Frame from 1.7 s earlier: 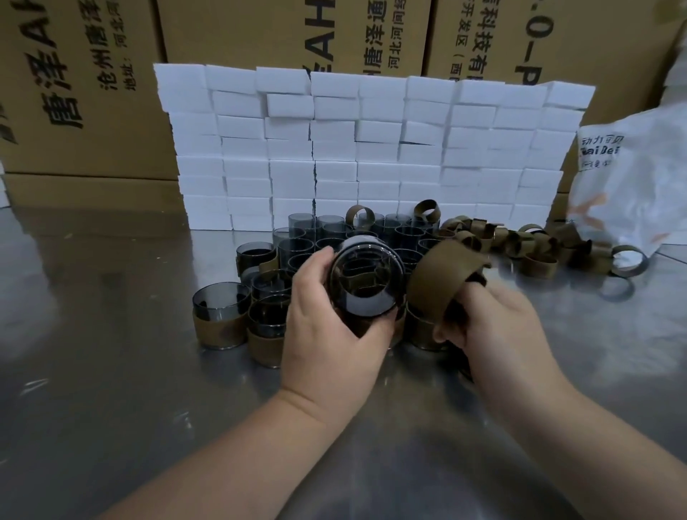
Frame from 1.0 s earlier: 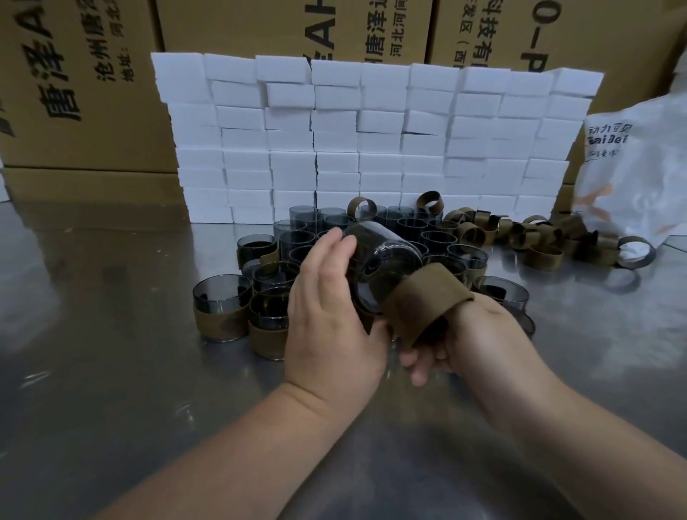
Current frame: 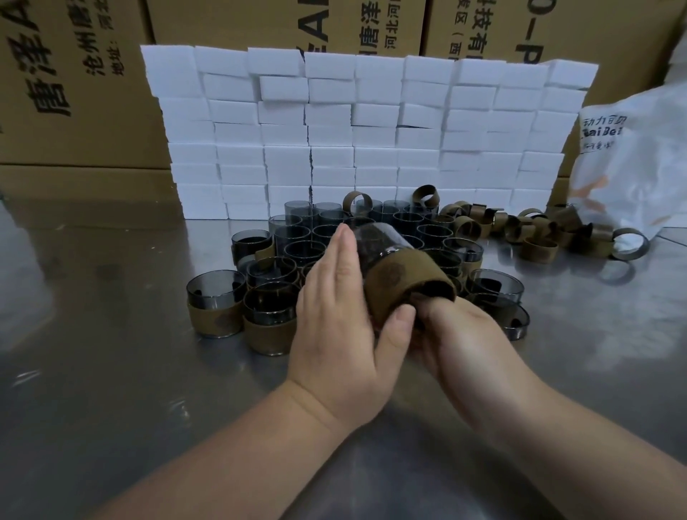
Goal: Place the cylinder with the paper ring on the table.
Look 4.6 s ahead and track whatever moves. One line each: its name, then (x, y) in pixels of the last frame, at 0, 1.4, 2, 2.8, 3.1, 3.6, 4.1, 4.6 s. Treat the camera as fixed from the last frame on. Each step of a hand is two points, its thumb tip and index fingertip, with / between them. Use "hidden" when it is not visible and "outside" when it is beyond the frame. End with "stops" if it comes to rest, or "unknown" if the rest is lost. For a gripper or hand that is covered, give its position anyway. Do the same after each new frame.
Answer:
smoky black glass cylinder: (389, 261) (392, 257) (392, 263) (389, 271) (385, 267) (376, 277) (376, 281) (375, 283)
brown paper ring: (409, 287) (396, 270) (398, 268) (396, 276) (389, 274) (378, 281) stops
left hand: (409, 295)/(352, 225) (376, 264)/(366, 234) (382, 268)/(365, 258) (381, 261)/(369, 249) (371, 260)/(366, 230) (337, 248)/(361, 236) (332, 245)/(366, 249) (333, 248)/(370, 243)
right hand: (400, 294)/(374, 281) (397, 303)/(385, 283) (397, 301)/(385, 280) (405, 303)/(389, 284) (403, 292)/(388, 275) (408, 292)/(398, 243) (406, 288)/(383, 256) (407, 289)/(383, 256)

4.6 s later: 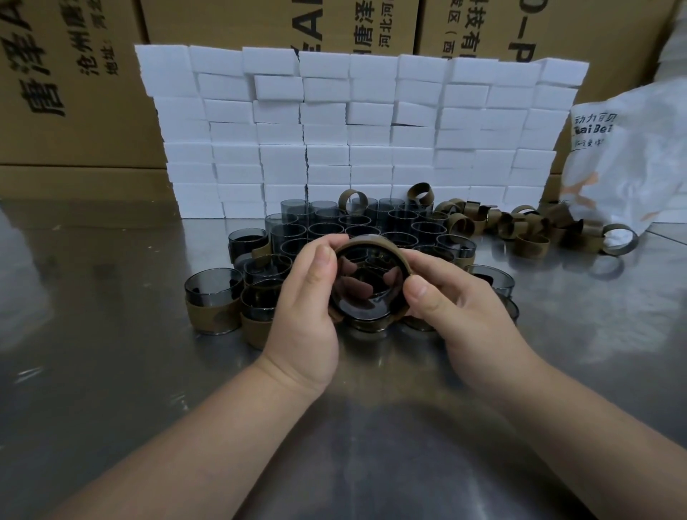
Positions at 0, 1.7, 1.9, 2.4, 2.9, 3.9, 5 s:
smoky black glass cylinder: (368, 279) (385, 329) (385, 332) (385, 336) (387, 341) (389, 347) (395, 366)
brown paper ring: (369, 280) (385, 339) (385, 342) (385, 344) (387, 343) (389, 347) (395, 362)
left hand: (328, 245)/(364, 240) (364, 269)/(376, 315) (355, 267)/(372, 318) (351, 261)/(367, 326) (356, 258)/(364, 329) (355, 266)/(366, 335) (379, 277)/(367, 344)
right hand: (399, 284)/(376, 252) (401, 296)/(397, 314) (398, 303)/(395, 318) (396, 304)/(395, 323) (396, 304)/(403, 330) (424, 270)/(382, 314) (413, 289)/(397, 356)

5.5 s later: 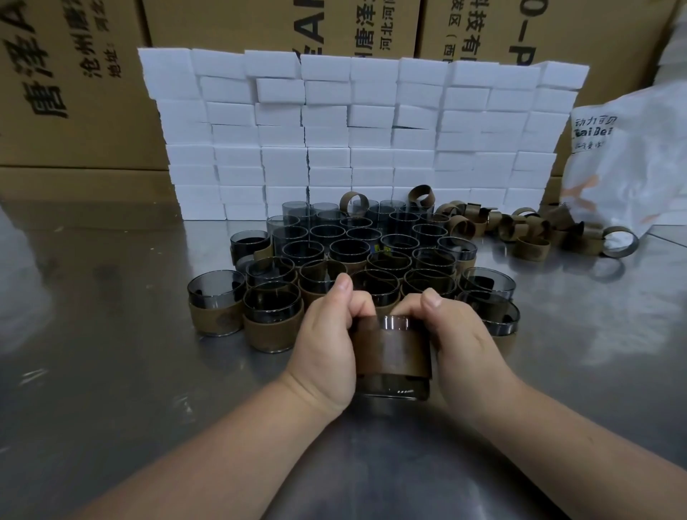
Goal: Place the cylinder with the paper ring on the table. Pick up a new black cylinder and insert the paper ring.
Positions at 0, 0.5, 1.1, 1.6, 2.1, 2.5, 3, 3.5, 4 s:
smoky black glass cylinder: (391, 357) (380, 341) (364, 328) (383, 277) (403, 268) (400, 262) (402, 199) (385, 226) (418, 233)
brown paper ring: (391, 353) (375, 336) (364, 337) (373, 284) (391, 273) (397, 265) (405, 205) hidden hidden
left hand: (349, 272)/(372, 341) (329, 268)/(366, 327) (320, 260)/(341, 301) (354, 275)/(348, 224) (378, 307)/(353, 244) (378, 305)/(365, 272) (390, 315)/(381, 259) stops
right hand: (414, 291)/(375, 338) (388, 323)/(364, 310) (359, 352)/(356, 311) (379, 317)/(393, 302) (397, 293)/(405, 290) (401, 285)/(410, 291) (411, 210)/(426, 224) (387, 225)/(397, 235) (471, 216)/(466, 216)

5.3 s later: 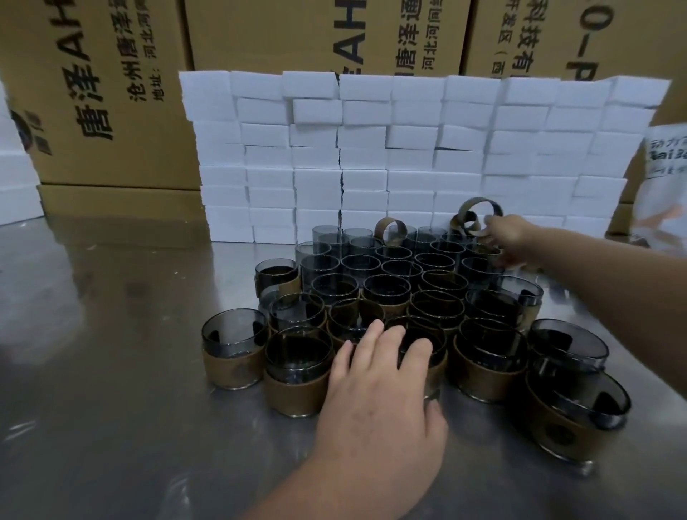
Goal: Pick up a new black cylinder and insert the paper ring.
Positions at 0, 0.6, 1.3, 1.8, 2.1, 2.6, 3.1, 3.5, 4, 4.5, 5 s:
smoky black glass cylinder: hidden (461, 245) (451, 266) (429, 313) (410, 303) (418, 305) (423, 304) (437, 294) (418, 291) (425, 303) (425, 305)
brown paper ring: (480, 217) (463, 229) (541, 191) (538, 288) (490, 353) (480, 346) (476, 338) (461, 325) (417, 330) stops
left hand: (436, 389)/(436, 315) (438, 387)/(435, 320) (453, 359)/(385, 263) (465, 358)/(377, 270) (432, 346)/(358, 266) (440, 358)/(377, 274) (443, 366)/(408, 263) (441, 356)/(395, 271) (383, 343)/(363, 259) (372, 323)/(371, 269) (375, 328)/(375, 284)
right hand: (482, 219)/(481, 237) (469, 227)/(477, 242) (519, 203)/(479, 217) (509, 295)/(480, 294) (488, 343)/(463, 312) (475, 313)/(476, 318) (490, 309)/(455, 290) (482, 323)/(467, 267) (396, 389)/(455, 273) (398, 414)/(470, 255) (397, 431)/(463, 257)

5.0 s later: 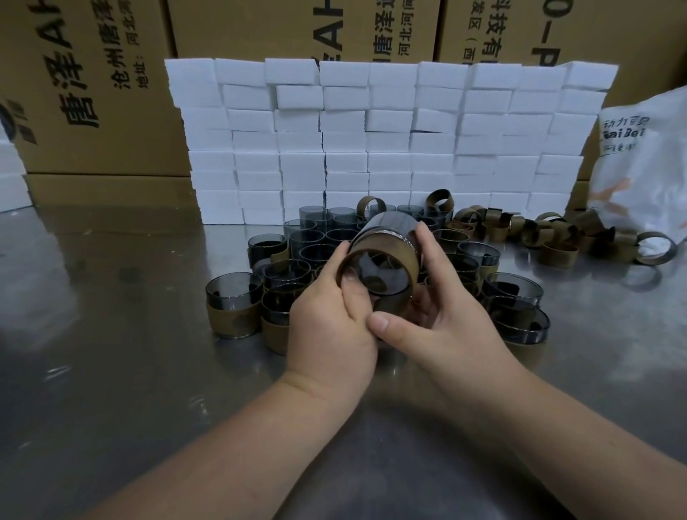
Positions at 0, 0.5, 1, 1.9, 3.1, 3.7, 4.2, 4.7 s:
smoky black glass cylinder: (386, 249) (389, 251) (393, 241) (397, 245) (394, 259) (393, 263) (382, 268) (382, 273)
brown paper ring: (379, 270) (386, 268) (392, 258) (398, 254) (396, 255) (394, 262) (383, 273) (383, 273)
left hand: (349, 268)/(351, 242) (350, 262)/(353, 259) (357, 255)/(368, 236) (359, 249)/(370, 238) (360, 248)/(373, 234) (360, 248)/(367, 266) (337, 233)/(365, 242) (343, 246)/(385, 241)
right hand: (363, 331)/(413, 209) (378, 314)/(417, 209) (395, 304)/(414, 232) (404, 296)/(416, 228) (409, 289)/(403, 232) (407, 294)/(403, 247) (377, 311)/(408, 232) (410, 275)/(387, 245)

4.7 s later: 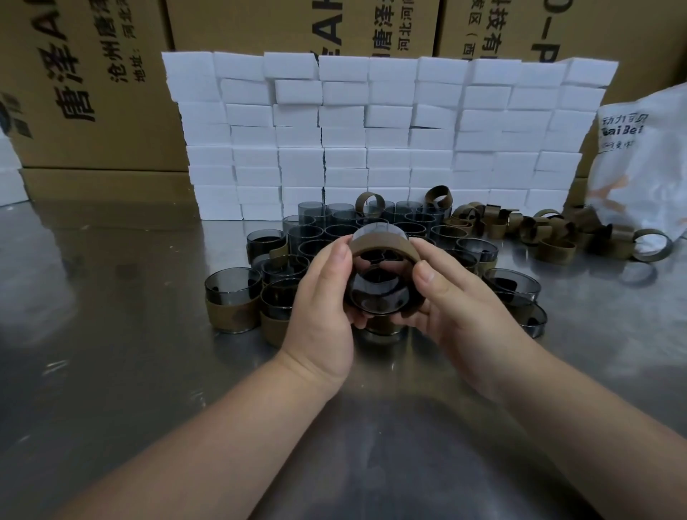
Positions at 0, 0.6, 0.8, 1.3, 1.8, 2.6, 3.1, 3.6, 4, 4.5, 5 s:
smoky black glass cylinder: (381, 268) (383, 270) (384, 271) (384, 274) (383, 280) (400, 313) (407, 319) (406, 321) (406, 320) (415, 319) (418, 336)
brown paper ring: (382, 268) (384, 269) (385, 269) (384, 269) (383, 270) (400, 307) (406, 312) (405, 313) (406, 313) (416, 322) (420, 341)
left hand: (342, 241)/(385, 236) (344, 245)/(373, 231) (346, 246)/(373, 230) (347, 248)/(374, 232) (347, 255)/(373, 240) (386, 280)/(381, 302) (389, 280)/(380, 312) (390, 281)/(380, 314) (388, 282)/(386, 310) (403, 292)/(407, 309) (416, 305)/(394, 329)
right hand: (409, 270)/(386, 240) (411, 267)/(377, 242) (411, 267)/(378, 244) (410, 268)/(380, 244) (410, 276)/(383, 248) (403, 302)/(402, 298) (407, 306)/(424, 309) (407, 310)/(424, 312) (405, 309)/(410, 305) (432, 272)/(401, 297) (433, 268)/(413, 313)

